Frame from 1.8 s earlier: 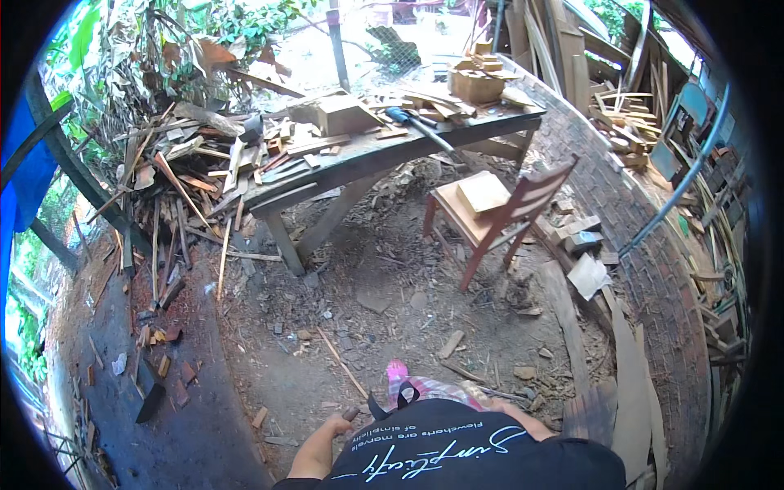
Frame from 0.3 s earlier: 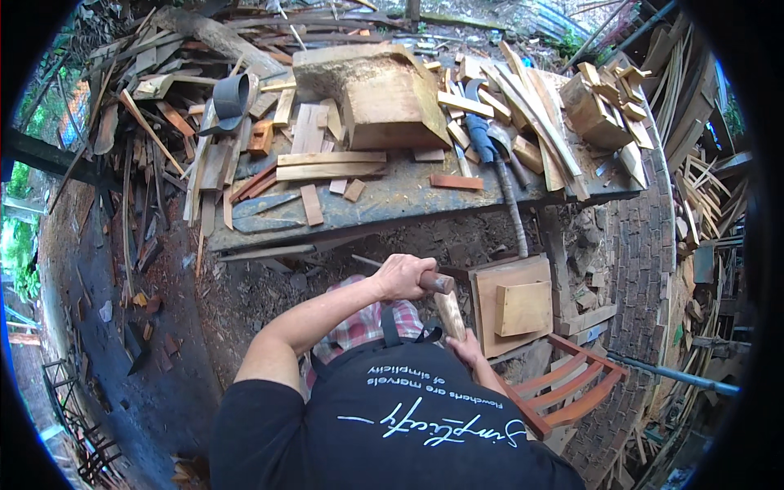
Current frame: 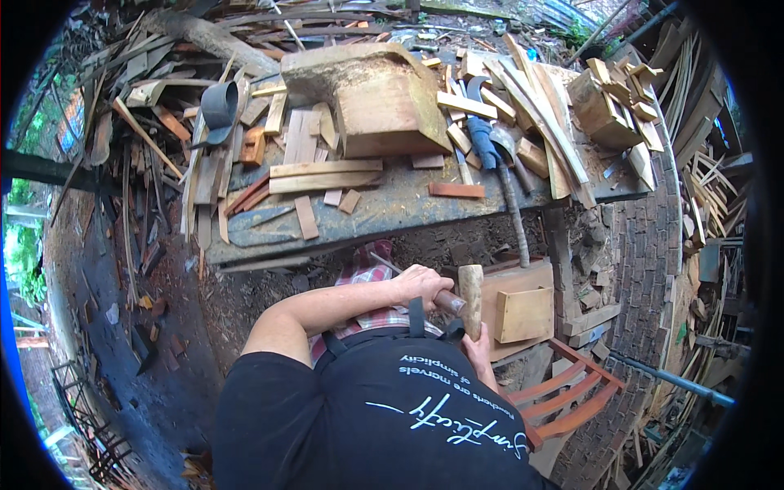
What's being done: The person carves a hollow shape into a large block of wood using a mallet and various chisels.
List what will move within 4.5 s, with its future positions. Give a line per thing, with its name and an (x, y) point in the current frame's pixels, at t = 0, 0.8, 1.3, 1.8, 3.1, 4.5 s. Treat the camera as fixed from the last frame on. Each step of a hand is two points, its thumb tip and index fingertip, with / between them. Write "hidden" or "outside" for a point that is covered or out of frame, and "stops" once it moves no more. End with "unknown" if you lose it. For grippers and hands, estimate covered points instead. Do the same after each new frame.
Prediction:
wooden-handled chisel: (421, 288) (423, 104) (416, 87) (412, 77) (416, 77) (395, 53)
wooden club mallet: (472, 310) (498, 212) (491, 175) (489, 140) (480, 134) (482, 119)
left hand: (433, 305)/(441, 291) (433, 118)/(444, 106) (442, 91)/(433, 85) (438, 75)/(425, 74) (438, 77)/(425, 74) (412, 46)/(402, 50)
right hand: (458, 332)/(472, 321) (471, 236)/(490, 230) (463, 204)/(489, 192) (465, 173)/(496, 159) (449, 162)/(477, 152) (458, 148)/(480, 138)

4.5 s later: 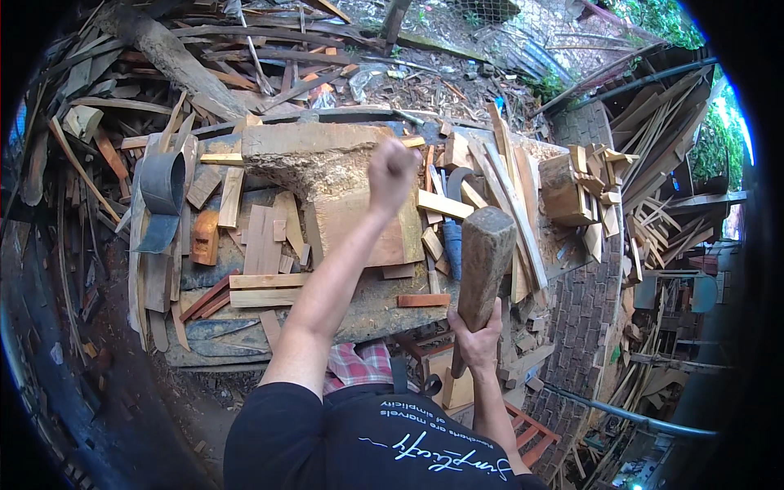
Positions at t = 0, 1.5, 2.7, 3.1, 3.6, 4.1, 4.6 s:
wooden-handled chisel: (394, 162) (355, 194) (269, 206) (313, 190) (366, 151) (371, 150) (378, 155)
wooden club mallet: (480, 277) (410, 261) (448, 273) (444, 238) (467, 198) (451, 185) (483, 183)
left hand: (417, 156)/(404, 161) (382, 189)/(373, 189) (257, 191)/(253, 192) (338, 171)/(322, 176) (394, 142)/(388, 131) (395, 138)/(392, 133) (393, 142)/(395, 140)
right hand: (452, 309)/(473, 295) (435, 273)/(445, 239) (439, 301)/(454, 276) (440, 269)/(452, 248) (459, 233)/(466, 216) (450, 220)/(458, 192) (468, 210)/(474, 192)

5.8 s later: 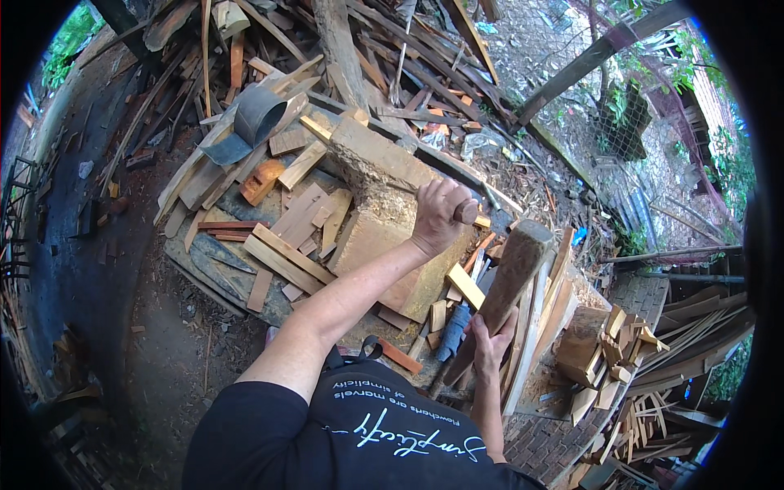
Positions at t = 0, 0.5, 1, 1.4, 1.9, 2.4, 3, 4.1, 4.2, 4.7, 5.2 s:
wooden-handled chisel: (441, 206) (436, 208) (431, 204) (434, 205) (407, 204) (454, 213) (443, 190) (446, 187) (442, 186) stops
wooden club mallet: (505, 292) (548, 309) (475, 283) (480, 282) (475, 288) (510, 302) (537, 270) (529, 254) (500, 246) (530, 252) (498, 250)
left hand: (474, 204)/(466, 200) (459, 213)/(458, 207) (455, 213)/(456, 206) (456, 214)/(456, 208) (448, 207)/(437, 201) (485, 221)/(477, 214) (466, 192)/(464, 188) (467, 186)/(468, 183) (465, 187)/(466, 184) (461, 186)/(460, 182) (456, 193)/(460, 189)
right hand: (478, 314)/(496, 304) (494, 317)/(512, 304) (459, 306)/(480, 290) (459, 301)/(478, 288) (454, 314)/(474, 300) (485, 318)/(501, 308) (507, 282)/(522, 272) (497, 265)/(513, 253) (488, 267)/(505, 254) (504, 261)/(518, 250) (483, 267)/(496, 255)

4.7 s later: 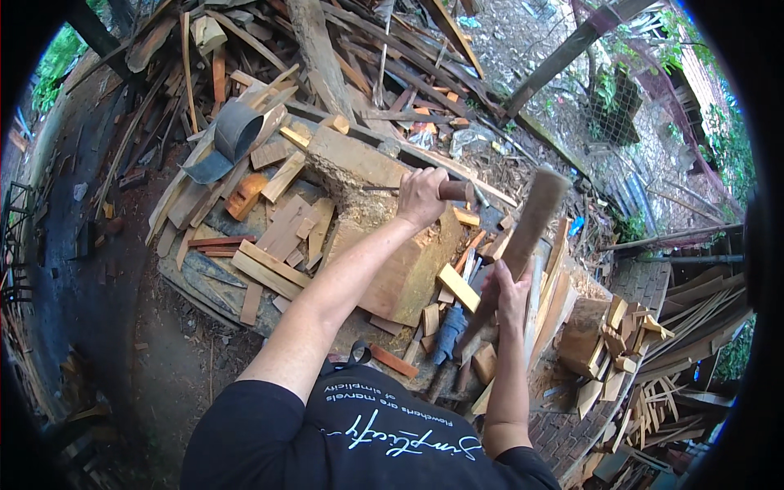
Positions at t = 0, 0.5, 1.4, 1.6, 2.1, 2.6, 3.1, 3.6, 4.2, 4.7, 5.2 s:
wooden-handled chisel: (420, 190) (421, 195) (423, 226) (421, 224) (415, 212) (418, 209) (391, 215) (408, 230) (404, 243) stops
wooden club mallet: (517, 251) (484, 251) (481, 293) (486, 292) (472, 276) (517, 291) (510, 293) (498, 300) (510, 312) (501, 327) (504, 311)
left hand: (441, 188)/(440, 184) (437, 196)/(441, 191) (445, 241)/(449, 235) (440, 233)/(446, 227) (440, 219)/(439, 213) (439, 219)/(442, 211) (412, 219)/(414, 215) (430, 238)/(426, 230) (433, 251)/(425, 243) (431, 253)/(427, 246) (437, 246)/(425, 243)
right hand: (490, 262)/(505, 249) (469, 270)/(483, 256) (465, 301)/(474, 299) (471, 301)/(478, 296) (450, 296)/(470, 286) (476, 307)/(495, 297) (470, 308)/(496, 295) (462, 325)/(485, 310) (457, 340)/(480, 322) (449, 339)/(477, 322) (466, 336)/(493, 319)

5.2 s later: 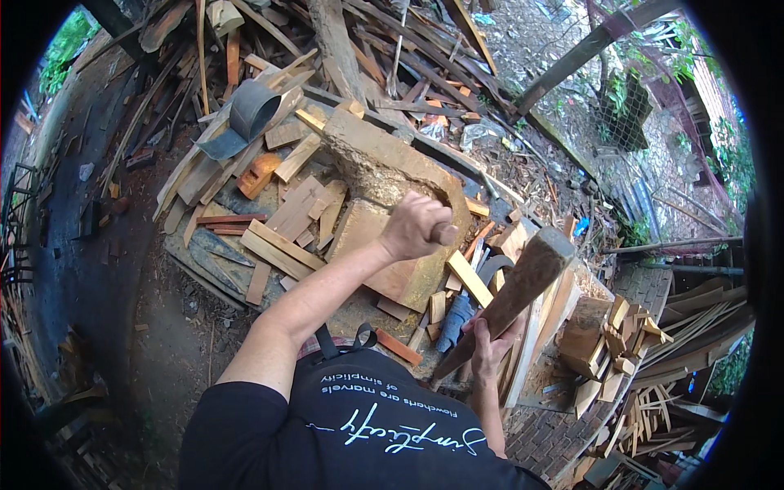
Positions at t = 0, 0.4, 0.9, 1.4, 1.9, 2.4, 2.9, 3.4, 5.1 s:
wooden-handled chisel: (423, 224) (432, 227) (420, 212) (421, 203) (426, 213) (422, 216) (384, 222) (432, 216) (428, 198)
wooden club mallet: (513, 298) (505, 301) (526, 292) (525, 288) (491, 278) (528, 290) (530, 293) (526, 291) (546, 274)
left hand: (451, 229)/(438, 226) (465, 235)/(450, 229) (452, 213)/(439, 209) (455, 203)/(441, 200) (454, 217)/(442, 211) (452, 217)/(439, 216) (412, 232)/(410, 226) (465, 216)/(456, 211) (461, 187)/(445, 191)
right hand: (476, 321)/(503, 305) (471, 327)/(491, 313) (490, 328)/(514, 304) (490, 323)/(514, 300) (462, 309)/(487, 292) (481, 311)/(506, 298) (477, 318)/(513, 302) (484, 324)/(518, 304) (501, 303)/(537, 288)

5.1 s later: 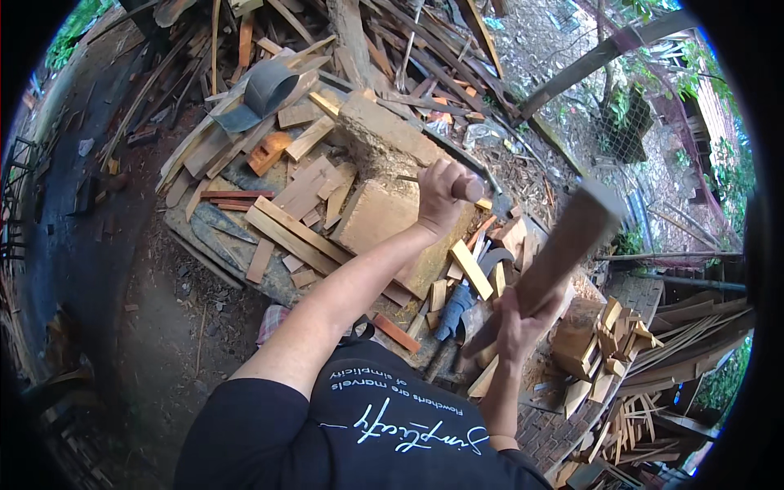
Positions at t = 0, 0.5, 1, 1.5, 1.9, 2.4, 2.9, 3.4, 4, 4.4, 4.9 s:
wooden-handled chisel: (442, 185) (444, 184) (443, 200) (440, 194) (442, 193) (444, 192) (408, 187) (445, 202) (434, 203) (425, 201) (420, 211)
wooden club mallet: (551, 262) (503, 260) (499, 272) (539, 287) (532, 283) (493, 258) (487, 274) (514, 276) (582, 293) (537, 264) (496, 275)
left hand: (474, 176)/(459, 179) (471, 177)/(458, 176) (469, 198)/(466, 196) (456, 195)/(457, 193) (457, 193)/(458, 192) (458, 194)/(463, 192) (427, 194)/(432, 187) (470, 208)/(467, 200) (463, 215)/(455, 204) (455, 218)/(445, 202) (442, 224)/(437, 212)
right hand: (508, 288)/(542, 276) (481, 278)/(506, 265) (475, 290)/(500, 280) (492, 294)/(516, 289) (492, 286)/(509, 277) (476, 272)/(492, 263) (471, 285)/(487, 276) (493, 295)/(507, 288) (524, 307)/(554, 293) (490, 298)/(524, 281) (463, 298)/(494, 281)

